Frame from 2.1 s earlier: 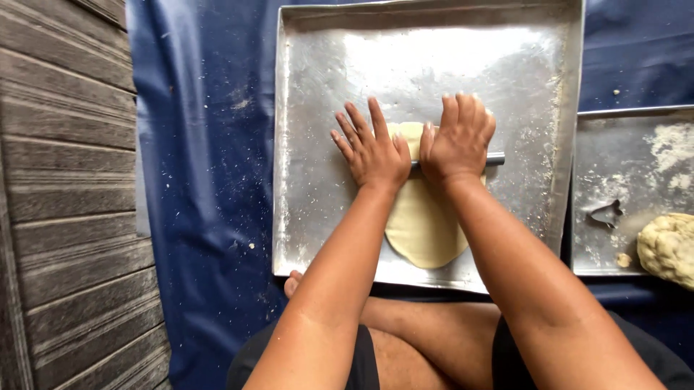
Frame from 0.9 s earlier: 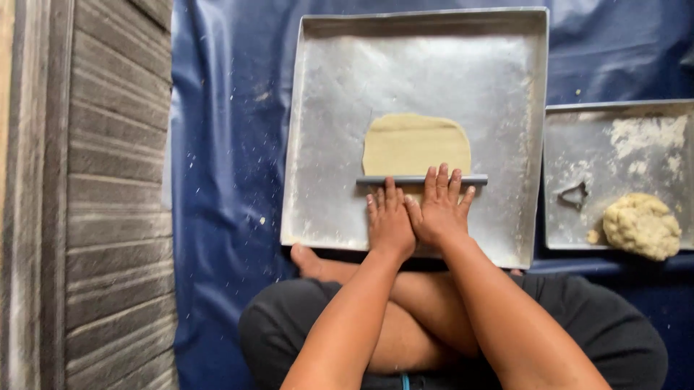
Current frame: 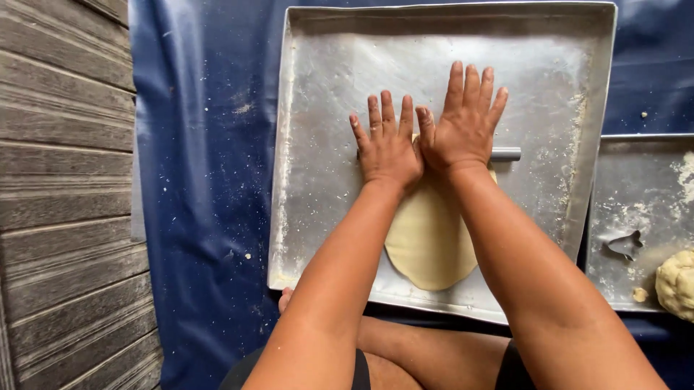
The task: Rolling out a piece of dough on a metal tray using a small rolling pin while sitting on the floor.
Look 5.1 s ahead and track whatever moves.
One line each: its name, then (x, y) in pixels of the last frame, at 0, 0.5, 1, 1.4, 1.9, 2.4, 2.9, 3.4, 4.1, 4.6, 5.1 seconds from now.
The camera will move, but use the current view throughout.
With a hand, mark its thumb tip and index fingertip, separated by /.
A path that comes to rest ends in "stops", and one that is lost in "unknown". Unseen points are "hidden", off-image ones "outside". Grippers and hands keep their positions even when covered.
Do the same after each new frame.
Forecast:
gray rolling pin: (438, 155) (440, 129) (441, 209) (434, 241) (442, 243) (442, 244) (440, 254) (439, 264) (439, 272) (440, 277) (440, 289)
left hand: (418, 135)/(404, 98) (421, 98)/(406, 62) (418, 239)/(409, 196) (389, 242)/(380, 223) (407, 195)/(386, 167) (412, 219)/(397, 178) (417, 242)/(403, 204) (424, 252)/(418, 214) (430, 270)/(426, 236) (431, 275)/(419, 241) (427, 292)/(415, 249)
right hand: (422, 105)/(461, 66) (426, 66)/(443, 48) (430, 209)/(454, 178) (475, 225)/(488, 205) (457, 198)/(474, 172) (445, 220)/(471, 186) (456, 253)/(460, 239) (460, 269)/(465, 260) (456, 276)/(465, 269) (456, 283)/(465, 277) (459, 288)/(464, 284)

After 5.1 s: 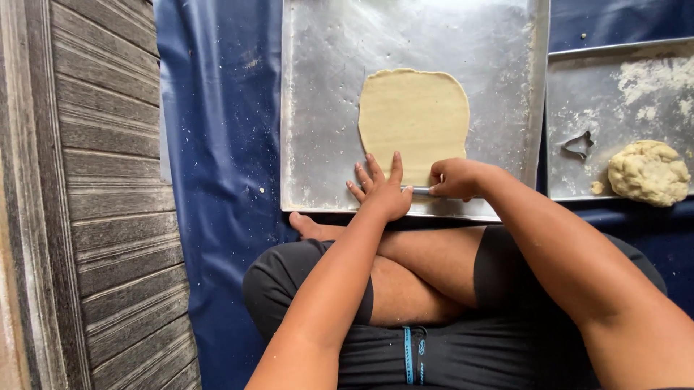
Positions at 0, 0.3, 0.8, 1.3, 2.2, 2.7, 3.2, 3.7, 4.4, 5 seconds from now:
gray rolling pin: (420, 191) (421, 191) (419, 197) (422, 203) (420, 190) (421, 188) (423, 192) (424, 183) (421, 153) (427, 131)
left hand: (407, 189)/(395, 156) (403, 194)/(399, 155) (405, 188)/(396, 157) (412, 198)/(397, 165) (404, 197)/(393, 192) (402, 196)/(392, 185) (413, 185)/(397, 155) (413, 183)/(391, 155) (404, 133)/(385, 106) (411, 93)/(390, 68)
right hand: (436, 190)/(442, 189) (432, 196)/(436, 189) (433, 208)/(442, 196) (437, 213)/(451, 198) (454, 192)/(459, 186) (459, 182)/(457, 180) (456, 196)/(463, 191) (424, 181)/(454, 162) (408, 123)/(446, 91) (406, 83)/(424, 56)

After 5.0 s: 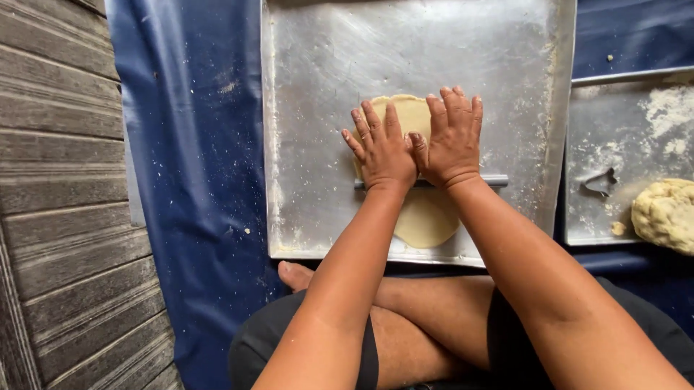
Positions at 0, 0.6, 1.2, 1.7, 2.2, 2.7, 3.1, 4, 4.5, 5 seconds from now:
gray rolling pin: (432, 182) (440, 237) (412, 173) (412, 135) (408, 191) (403, 133) (389, 83) (420, 196) (415, 185) (413, 194)
left hand: (413, 135)/(388, 105) (373, 215)/(357, 192) (207, 216)/(203, 192) (226, 192)/(231, 168) (249, 200)/(256, 182) (197, 227)/(213, 197) (203, 191)/(220, 165) (285, 209)/(297, 193) (392, 158)/(392, 128) (398, 185)/(405, 145)
right hand: (408, 132)/(428, 97) (412, 244)/(438, 209) (351, 165)/(378, 117) (349, 100)/(373, 65) (359, 208)/(388, 164) (351, 129)/(384, 83) (333, 38)/(356, 6) (414, 194)/(411, 196) (406, 158)/(408, 127) (429, 185)/(429, 178)

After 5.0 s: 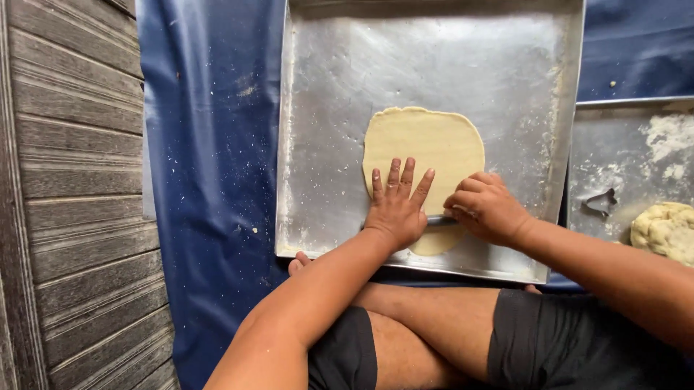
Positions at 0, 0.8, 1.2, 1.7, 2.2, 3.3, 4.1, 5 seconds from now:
gray rolling pin: (434, 221) (433, 223) (432, 226) (437, 235) (438, 238) (434, 251) (429, 251) (427, 247)
left hand: (419, 210)/(430, 171) (422, 218)/(428, 182) (427, 224)/(432, 194) (429, 236)/(446, 204) (432, 277)/(442, 215) (408, 254)/(426, 240) (386, 246)/(385, 240) (392, 250)/(386, 238)
right hand: (451, 214)/(451, 207) (435, 197)/(422, 182) (431, 216)/(417, 200) (458, 237)/(455, 235) (456, 243)/(462, 236) (450, 256)/(458, 248) (447, 253)/(457, 240) (456, 255)/(459, 244)

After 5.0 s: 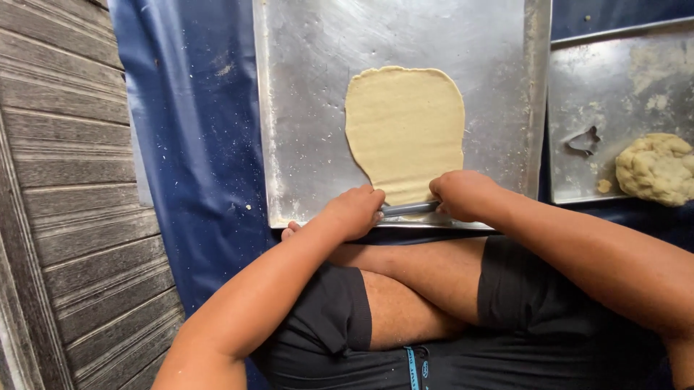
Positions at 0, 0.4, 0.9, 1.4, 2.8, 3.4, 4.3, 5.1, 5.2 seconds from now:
gray rolling pin: (413, 208) (414, 207) (413, 203) (415, 198) (421, 175) (428, 196) (416, 128) (405, 100) (406, 117)
left hand: (379, 215)/(373, 205) (386, 211)/(383, 208) (392, 210)/(385, 200) (396, 203)/(390, 197) (313, 132)/(321, 148) (241, 193)/(304, 185) (162, 195)/(230, 179) (187, 169)/(246, 163) (195, 179)/(255, 168)
right hand: (441, 212)/(444, 202) (440, 209)/(441, 202) (439, 209)/(443, 199) (431, 203)/(436, 194) (376, 139)/(406, 99) (393, 173)/(435, 146) (364, 145)/(396, 103) (343, 105)/(365, 61) (345, 134)/(369, 89)

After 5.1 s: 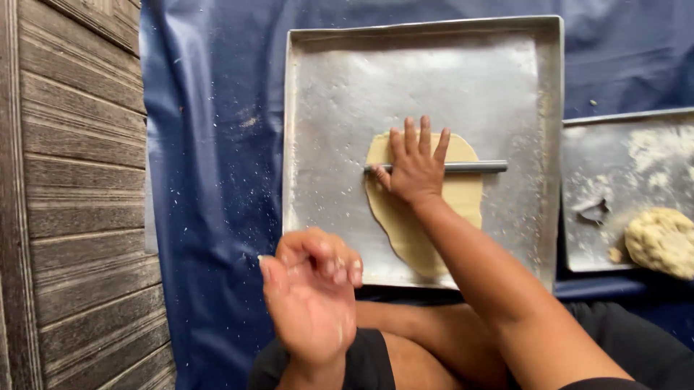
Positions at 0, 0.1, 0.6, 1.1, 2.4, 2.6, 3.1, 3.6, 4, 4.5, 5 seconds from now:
gray rolling pin: (437, 168) (439, 184) (449, 244) (435, 156) (653, 168) (670, 157) (635, 150) (637, 159) stops
flat sheet of dough: (425, 200) (425, 200) (425, 200) (425, 200) (425, 200) (425, 200) (418, 179) (417, 181) (423, 185) (421, 191) (432, 204)
left hand: (264, 261)/(322, 254) (269, 270)/(328, 258) (272, 274)/(329, 263) (259, 234)/(314, 239) (360, 208)/(386, 207) (423, 171)/(422, 170) (455, 127)/(473, 109) (450, 123)/(454, 119) (443, 129)/(446, 120) (438, 134)/(440, 127) (449, 166)/(437, 166)
right hand: (372, 165)/(396, 126) (373, 193)/(400, 153) (391, 271)/(423, 234) (379, 111)/(402, 83) (638, 117)/(648, 96) (666, 116)/(680, 98) (627, 111)/(643, 97) (474, 140)/(476, 124) (473, 146)/(472, 140) (468, 162)/(470, 151) (472, 191)/(474, 189)

